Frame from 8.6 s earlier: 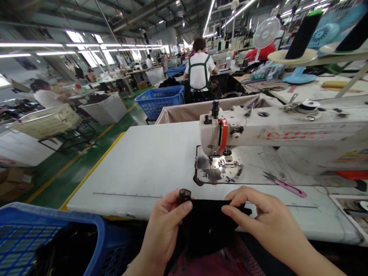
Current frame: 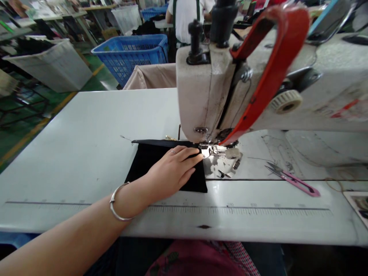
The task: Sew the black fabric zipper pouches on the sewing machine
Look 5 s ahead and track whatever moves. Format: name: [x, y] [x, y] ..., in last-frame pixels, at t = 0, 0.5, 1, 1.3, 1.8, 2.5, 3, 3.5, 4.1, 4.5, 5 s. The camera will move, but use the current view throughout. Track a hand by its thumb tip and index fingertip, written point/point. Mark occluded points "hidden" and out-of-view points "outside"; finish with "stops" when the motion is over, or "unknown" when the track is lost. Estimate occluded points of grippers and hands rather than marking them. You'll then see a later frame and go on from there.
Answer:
black fabric zipper pouch: [163, 163] [163, 164] [165, 164] [165, 164] [164, 161] [164, 161] [167, 161] [165, 155] [168, 149] [168, 147] [166, 138]
left hand: [194, 169]/[204, 158] [194, 169]/[204, 158] [194, 168]/[204, 159] [193, 169]/[205, 159] [193, 167]/[204, 158] [193, 166]/[203, 157] [194, 180]/[205, 170] [198, 173]/[205, 167] [196, 171]/[203, 168] [195, 173]/[201, 171] [194, 159]/[200, 161]

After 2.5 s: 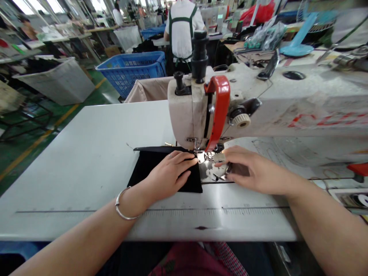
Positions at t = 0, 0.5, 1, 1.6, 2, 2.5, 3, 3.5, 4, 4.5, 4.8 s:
black fabric zipper pouch: [163, 167] [165, 167] [164, 162] [167, 156] [167, 154] [164, 146] [163, 140] [163, 140] [163, 199] [177, 202] [178, 189]
left hand: [190, 171]/[199, 163] [190, 184]/[200, 174] [194, 178]/[201, 172] [192, 175]/[199, 173] [192, 178]/[197, 176] [190, 164]/[196, 166] [189, 156]/[194, 157] [190, 155]/[194, 155] [190, 173]/[197, 167] [188, 173]/[195, 165] [200, 245]/[205, 214]
right hand: [228, 175]/[218, 169] [209, 194]/[199, 190] [204, 192]/[197, 190] [211, 185]/[202, 185] [210, 182]/[199, 177] [208, 175]/[197, 166] [205, 173]/[197, 164] [205, 174]/[198, 165] [206, 177]/[197, 168] [204, 178]/[198, 170] [216, 220]/[207, 212]

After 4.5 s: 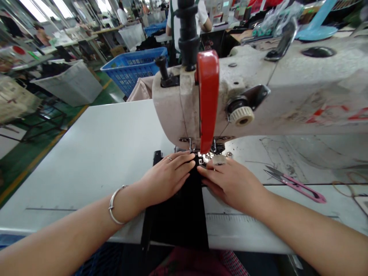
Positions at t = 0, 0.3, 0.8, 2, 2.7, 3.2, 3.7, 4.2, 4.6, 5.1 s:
black fabric zipper pouch: [175, 204] [177, 191] [179, 194] [180, 193] [180, 190] [178, 189] [178, 173] [177, 159] [174, 149] [170, 142]
left hand: [188, 173]/[195, 165] [199, 253]/[205, 220] [165, 227]/[180, 214] [194, 247]/[206, 243] [193, 246]/[205, 238] [193, 201]/[202, 183] [192, 230]/[201, 225] [190, 198]/[199, 196] [194, 178]/[198, 177] [191, 161]/[196, 160]
right hand: [205, 179]/[199, 170] [217, 227]/[207, 218] [207, 253]/[197, 244] [211, 252]/[208, 249] [218, 248]/[209, 240] [211, 246]/[200, 242] [204, 216]/[199, 220] [203, 202]/[197, 197] [204, 183]/[198, 178] [206, 171]/[199, 164]

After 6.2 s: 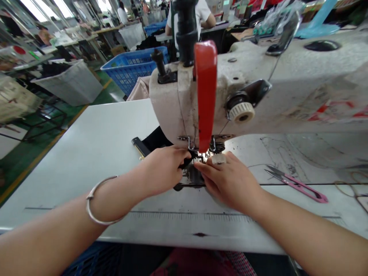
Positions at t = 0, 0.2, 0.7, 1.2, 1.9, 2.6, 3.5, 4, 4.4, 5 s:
black fabric zipper pouch: [160, 146] [166, 165] [169, 180] [169, 181] [167, 175] [167, 181] [167, 176] [167, 178] [167, 169] [166, 154]
left hand: [178, 164]/[189, 161] [181, 160]/[190, 159] [180, 165]/[185, 159] [183, 169]/[192, 157] [174, 166]/[194, 159] [176, 175]/[196, 165] [189, 188]/[203, 175] [197, 205]/[204, 188] [195, 194]/[203, 180] [194, 171]/[198, 162]
right hand: [203, 174]/[194, 165] [200, 179]/[189, 165] [201, 178]/[193, 161] [201, 182]/[196, 169] [193, 190]/[193, 179] [202, 186]/[197, 177] [211, 188]/[212, 190] [213, 185]/[201, 179] [213, 184]/[201, 178] [214, 177]/[204, 172]

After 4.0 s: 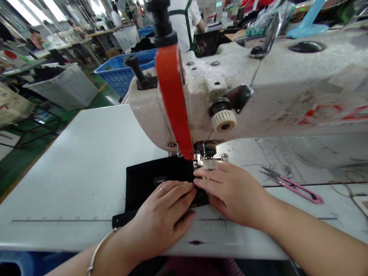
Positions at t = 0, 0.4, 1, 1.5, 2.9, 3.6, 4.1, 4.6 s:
black fabric zipper pouch: [161, 184] [161, 174] [160, 158] [159, 150] [159, 153] [158, 150] stops
left hand: [192, 211]/[199, 193] [190, 199]/[198, 185] [189, 175]/[193, 166] [186, 173]/[190, 168] [187, 172]/[193, 172] [187, 164]/[192, 164] stops
right hand: [209, 189]/[196, 184] [208, 187]/[196, 181] [209, 180]/[200, 175] [206, 172]/[214, 176] [199, 173]/[196, 174] [200, 166]/[195, 165] stops

